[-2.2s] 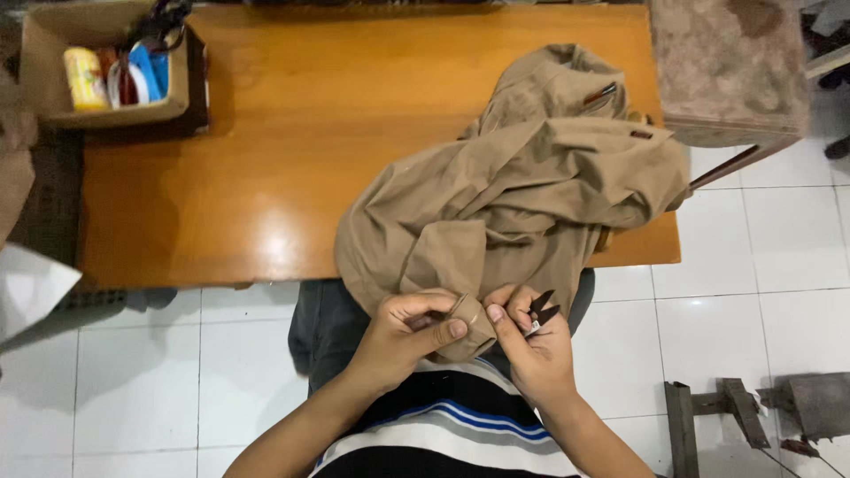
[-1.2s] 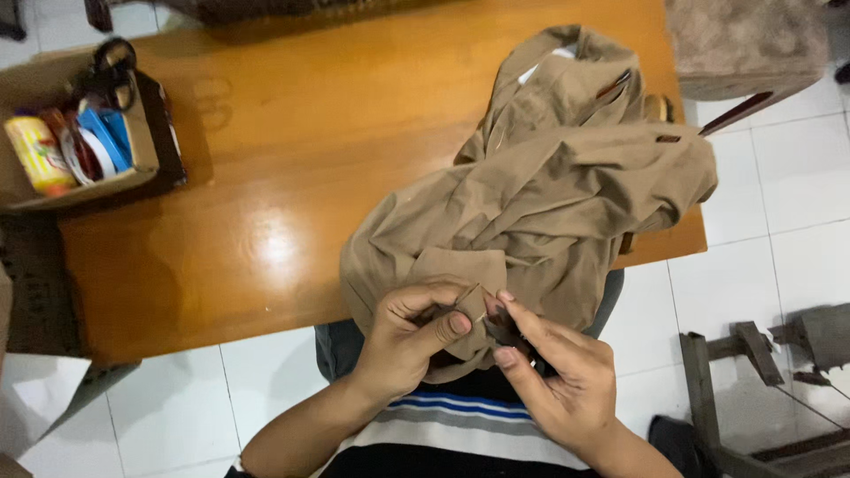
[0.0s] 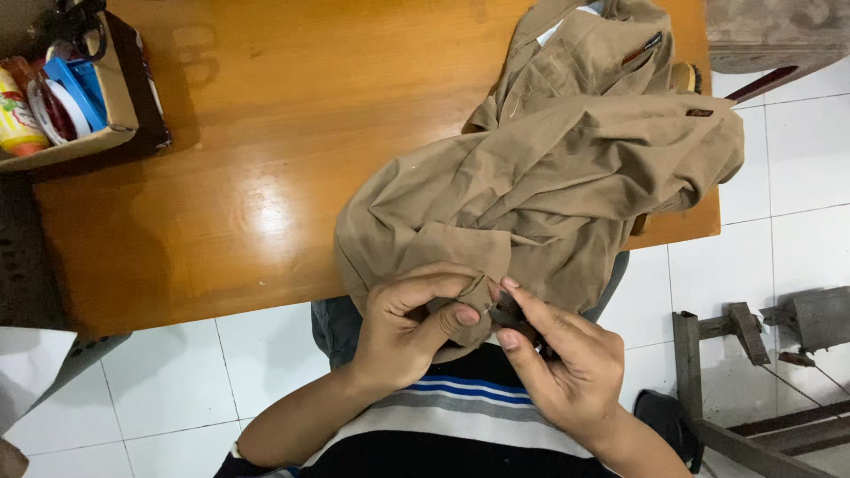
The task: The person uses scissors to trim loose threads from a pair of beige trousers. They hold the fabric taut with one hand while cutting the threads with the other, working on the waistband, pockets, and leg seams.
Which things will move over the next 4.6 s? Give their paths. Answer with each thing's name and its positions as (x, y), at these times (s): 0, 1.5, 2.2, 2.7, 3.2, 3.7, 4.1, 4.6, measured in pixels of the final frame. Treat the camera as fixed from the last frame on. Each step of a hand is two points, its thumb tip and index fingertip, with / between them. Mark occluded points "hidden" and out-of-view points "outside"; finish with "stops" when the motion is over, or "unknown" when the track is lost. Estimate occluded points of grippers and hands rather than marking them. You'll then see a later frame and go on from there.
left hand: (479, 313)/(490, 297) (474, 315)/(480, 313) (469, 318)/(479, 319) (471, 316)/(483, 309) (472, 319)/(478, 312) (471, 314)/(477, 312) (474, 316)/(477, 309) (480, 324)/(487, 314)
right hand: (503, 332)/(514, 288) (512, 347)/(525, 320) (504, 348)/(526, 320) (505, 345)/(525, 321) (508, 345)/(529, 322) (503, 339)/(524, 317) (504, 335)/(526, 315) (501, 338)/(526, 323)

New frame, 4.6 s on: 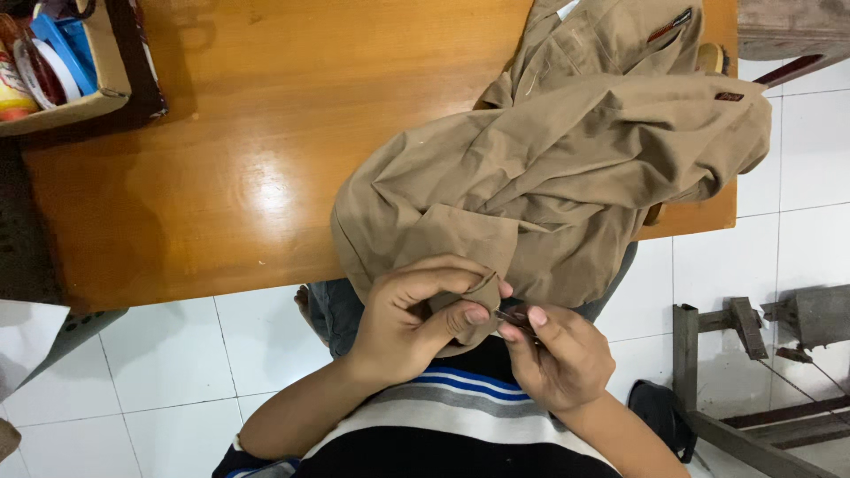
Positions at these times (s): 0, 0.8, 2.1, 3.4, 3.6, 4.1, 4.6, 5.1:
small black thread snips: (517, 317) (519, 318) (525, 323) (563, 339) (557, 336) (524, 357) (570, 324) (523, 329)
right hand: (508, 326)/(536, 312) (511, 329)/(535, 307) (516, 332)/(543, 315) (536, 349)/(561, 314) (502, 321)/(524, 309) (512, 320)/(520, 334) (540, 340)/(560, 296) (505, 340)/(527, 304)

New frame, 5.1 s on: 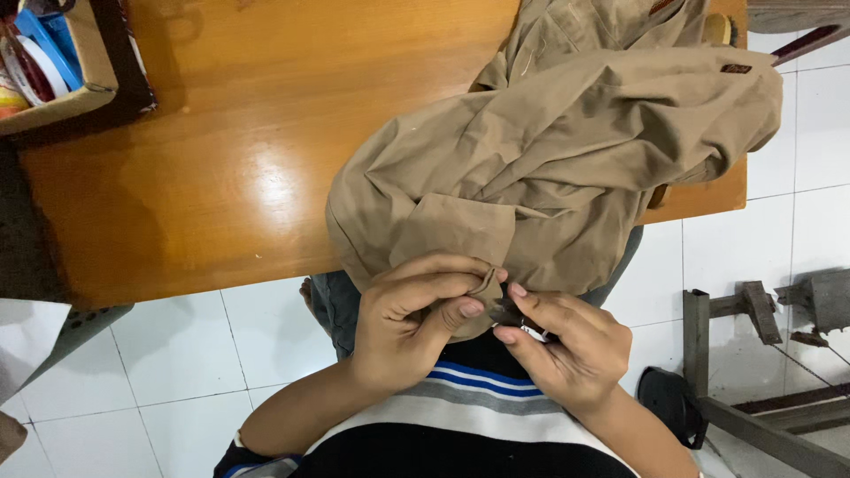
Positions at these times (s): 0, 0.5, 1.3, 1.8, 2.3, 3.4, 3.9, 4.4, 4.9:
small black thread snips: (518, 319) (513, 353) (520, 314) stops
left hand: (482, 301)/(496, 292) (472, 301)/(485, 305) (475, 302)/(490, 304) (480, 305)/(491, 300) stops
right hand: (499, 330)/(522, 293) (495, 356)/(521, 324) (506, 321)/(530, 294) (503, 322)/(525, 297) (511, 325)/(535, 300) (505, 323)/(529, 299) (505, 329)/(531, 303) (502, 326)/(526, 297) (507, 328)/(523, 306)

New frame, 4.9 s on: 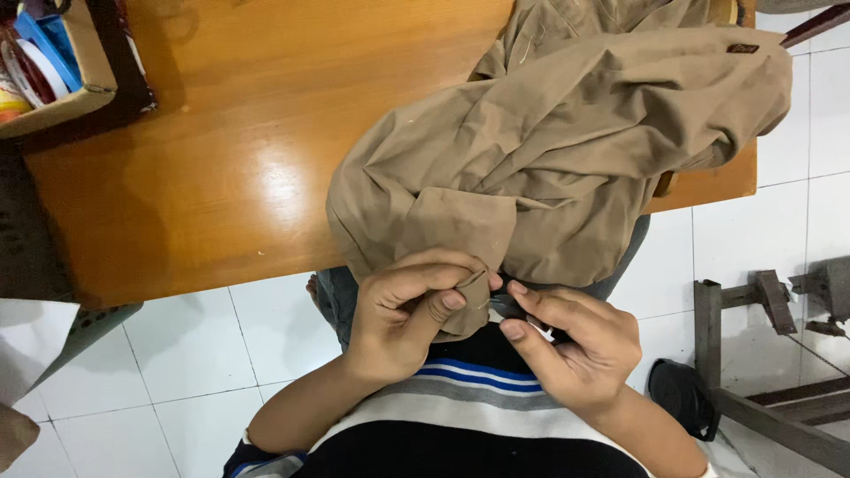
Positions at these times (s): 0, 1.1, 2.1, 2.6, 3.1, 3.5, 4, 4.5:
small black thread snips: (519, 309) (519, 311) (514, 304) (545, 268) (598, 242) (536, 246) (575, 228) (620, 237)
left hand: (464, 295)/(492, 288) (467, 297)/(489, 292) (471, 299)/(478, 297) (469, 284)/(484, 283) (480, 297)/(470, 233) (458, 258)/(473, 243) (470, 256)/(478, 234) (262, 301)/(219, 274)
right hand: (506, 321)/(522, 298) (502, 326)/(519, 291) (503, 314)/(522, 304) (481, 293)/(508, 275) (569, 244)/(542, 242) (514, 244)/(509, 271) (555, 228)/(527, 237) (617, 203)/(594, 235)

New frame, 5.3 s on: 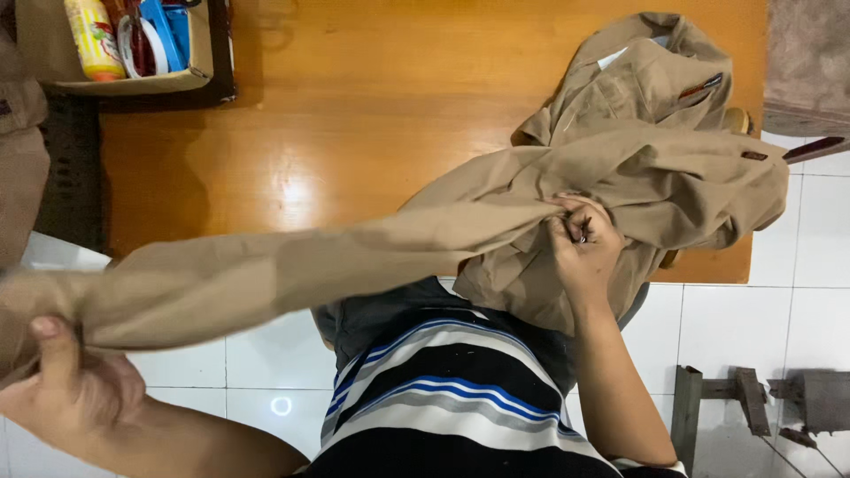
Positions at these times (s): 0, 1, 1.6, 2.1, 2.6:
beige trousers: (545, 199) (552, 180) (554, 169) (512, 150) (508, 166)
small black thread snips: (583, 231) (703, 333) (674, 279) (646, 227) (665, 229)
left hand: (32, 317)/outside (236, 172)/(169, 142) (372, 118)/(367, 123) (362, 52)/outside (307, 189)/(331, 172)
right hand: (559, 220)/(577, 242) (681, 304)/(696, 300) (500, 286)/(538, 286) (617, 238)/(631, 250) (645, 233)/(647, 235)

